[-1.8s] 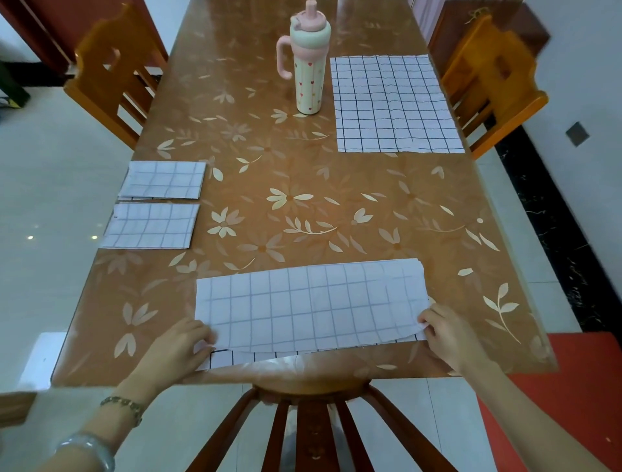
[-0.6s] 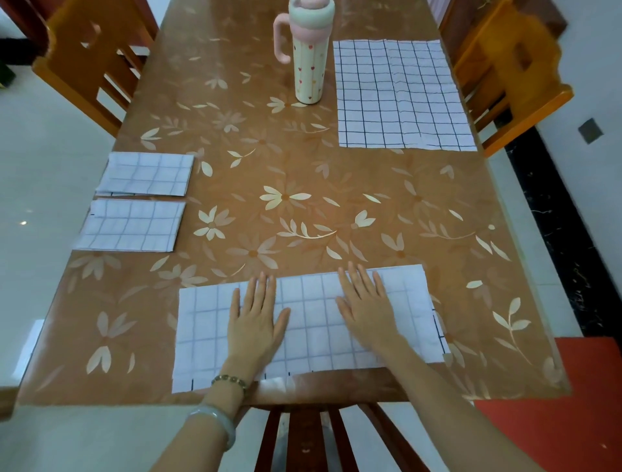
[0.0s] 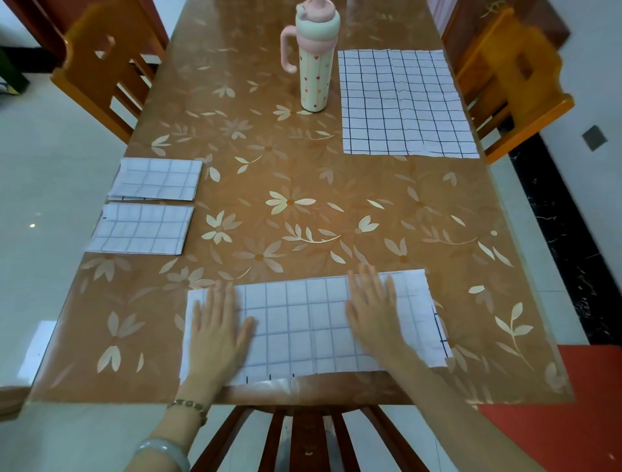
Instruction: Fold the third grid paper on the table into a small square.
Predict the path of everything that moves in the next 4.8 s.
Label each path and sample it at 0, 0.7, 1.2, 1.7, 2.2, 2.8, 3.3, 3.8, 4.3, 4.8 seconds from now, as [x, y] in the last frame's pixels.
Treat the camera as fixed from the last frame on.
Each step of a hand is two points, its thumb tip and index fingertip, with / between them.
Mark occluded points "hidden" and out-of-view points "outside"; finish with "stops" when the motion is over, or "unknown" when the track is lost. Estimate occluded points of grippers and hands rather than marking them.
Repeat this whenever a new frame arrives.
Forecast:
white grid paper: [313, 327] [313, 328] [316, 328] [293, 326] [302, 328] [345, 326] stops
left hand: [249, 316]/[226, 285] [218, 326]/[187, 305] [215, 329]/[186, 328] [180, 305]/[168, 302] [234, 294]/[240, 282] [413, 320]/[405, 300] [326, 328]/[311, 287] [325, 329]/[307, 293] [313, 326]/[296, 286] [308, 331]/[295, 299]
right hand: [350, 298]/[353, 274] [411, 299]/[419, 276] [315, 329]/[315, 297] [286, 339]/[293, 293] [273, 340]/[285, 286] [406, 292]/[387, 300] [396, 320]/[403, 314] [341, 312]/[347, 290] [381, 314]/[396, 286] [391, 343]/[405, 318]

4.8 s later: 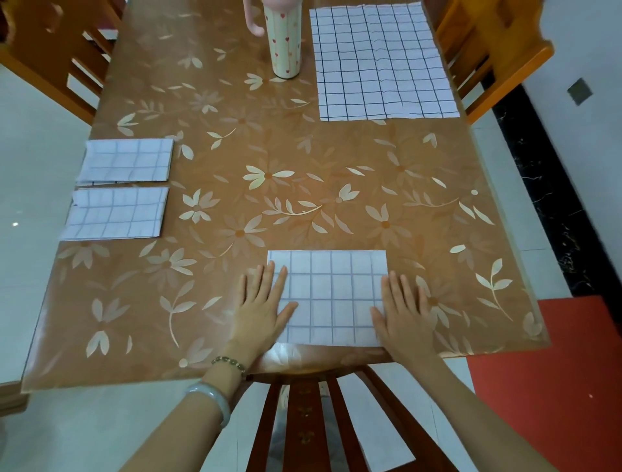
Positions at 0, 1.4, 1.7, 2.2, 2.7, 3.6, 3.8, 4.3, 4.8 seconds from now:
white grid paper: [328, 297] [280, 294] [280, 292] [280, 292] [301, 290] [312, 288] stops
left hand: [293, 301]/[280, 272] [235, 286]/[227, 294] [235, 286]/[225, 292] [237, 323]/[226, 277] [288, 311]/[279, 256] [319, 279]/[309, 262] [294, 275]/[287, 251] [298, 283]/[283, 258] [301, 315]/[285, 282]
right hand: [375, 306]/[388, 281] [292, 290]/[291, 272] [282, 294]/[280, 265] [279, 317]/[280, 246] [283, 297]/[294, 243] [338, 272]/[337, 267] [342, 271]/[342, 262] [312, 277]/[326, 251] [313, 300]/[323, 273]

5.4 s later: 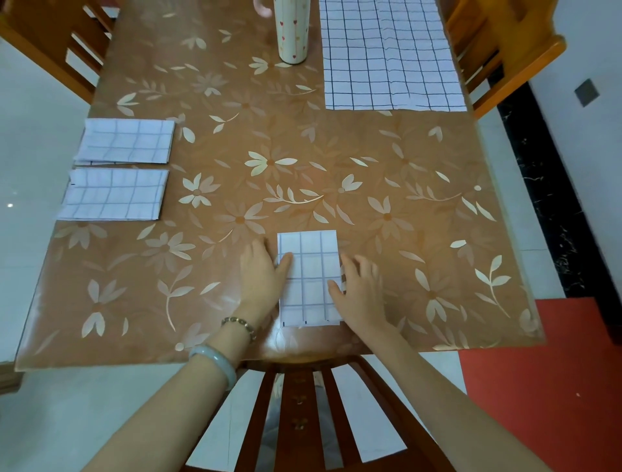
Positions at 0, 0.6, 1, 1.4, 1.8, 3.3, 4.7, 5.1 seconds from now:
white grid paper: [309, 277] [312, 273] [259, 279] [116, 298] outside outside [105, 261] [85, 251]
left hand: [287, 252]/[267, 248] [306, 259]/[306, 255] [229, 249]/[223, 243] [30, 325]/[37, 322] outside outside [65, 255]/[57, 264] [37, 255]/[70, 248]
right hand: [332, 280]/[342, 259] [321, 278]/[332, 251] [284, 305]/[277, 287] [141, 293]/[147, 265] outside [3, 133]/[17, 131] [139, 259]/[150, 256] [98, 256]/[136, 258]

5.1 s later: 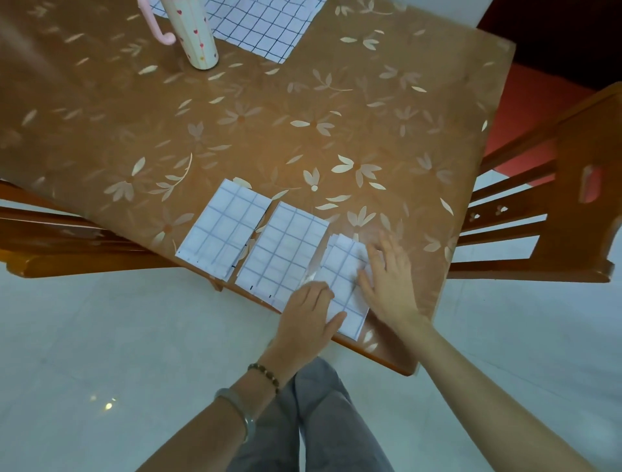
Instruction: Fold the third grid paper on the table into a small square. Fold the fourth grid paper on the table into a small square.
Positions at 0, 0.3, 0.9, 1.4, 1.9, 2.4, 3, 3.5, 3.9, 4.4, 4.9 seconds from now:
left hand: [345, 309]/[332, 296] [350, 327]/[331, 288] [337, 259]/[322, 241] [347, 183]/[289, 34] outside outside outside outside outside outside outside
right hand: [360, 266]/[368, 244] [352, 287]/[371, 257] [355, 271]/[355, 231] [442, 215]/[599, 110] unknown

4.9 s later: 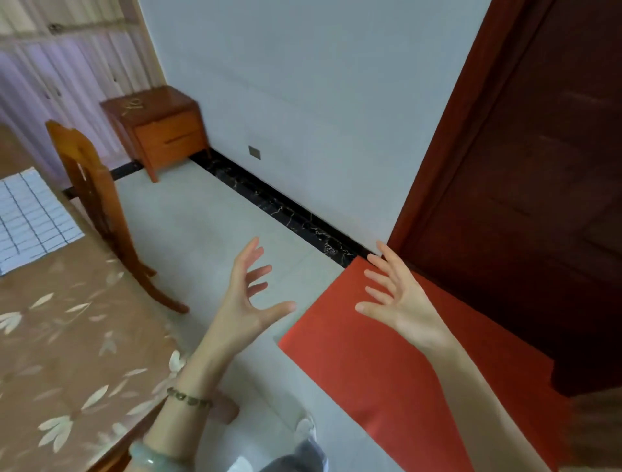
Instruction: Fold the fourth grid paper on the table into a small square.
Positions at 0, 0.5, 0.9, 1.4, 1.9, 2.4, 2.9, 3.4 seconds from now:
left hand: [297, 306]/[259, 237] [251, 187]/[218, 155] [224, 136]/[198, 122] [154, 124]/[123, 108] [63, 105]/[35, 104] [3, 127]/outside outside outside
right hand: [355, 309]/[376, 243] [283, 192]/[280, 150] [245, 136]/[231, 114] [173, 121]/[155, 106] [84, 102]/[60, 87] [2, 101]/outside outside outside

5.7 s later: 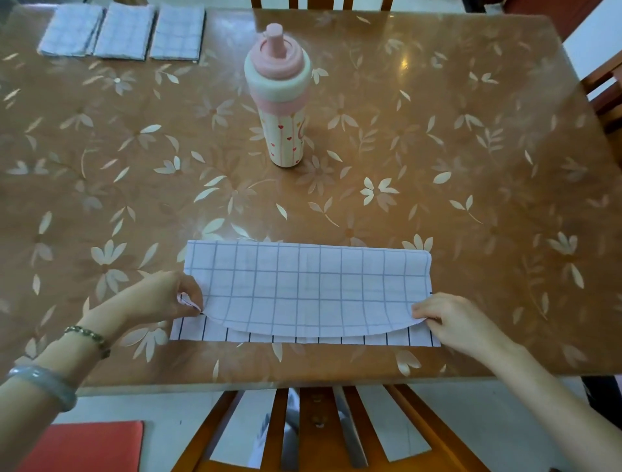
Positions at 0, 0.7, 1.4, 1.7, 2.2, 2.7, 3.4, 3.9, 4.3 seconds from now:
white grid paper: [307, 292] [303, 293] [306, 293] [306, 293] [306, 293] [306, 293] [309, 294] [290, 292] [268, 293]
left hand: [197, 311]/[199, 308] [248, 283]/[248, 270] [277, 272]/[265, 242] [228, 266]/[211, 240] [301, 274]/[286, 250] [215, 270]/[196, 244] [221, 282]/[184, 277] [186, 279]/[175, 271] [167, 277]/[168, 268]
right hand: [427, 316]/[411, 312] [409, 296]/[387, 280] [333, 267]/[346, 243] [401, 265]/[416, 242] [308, 273]/[318, 251] [400, 271]/[415, 246] [307, 299]/[308, 273] [289, 300]/[295, 261] [264, 308]/[269, 262]

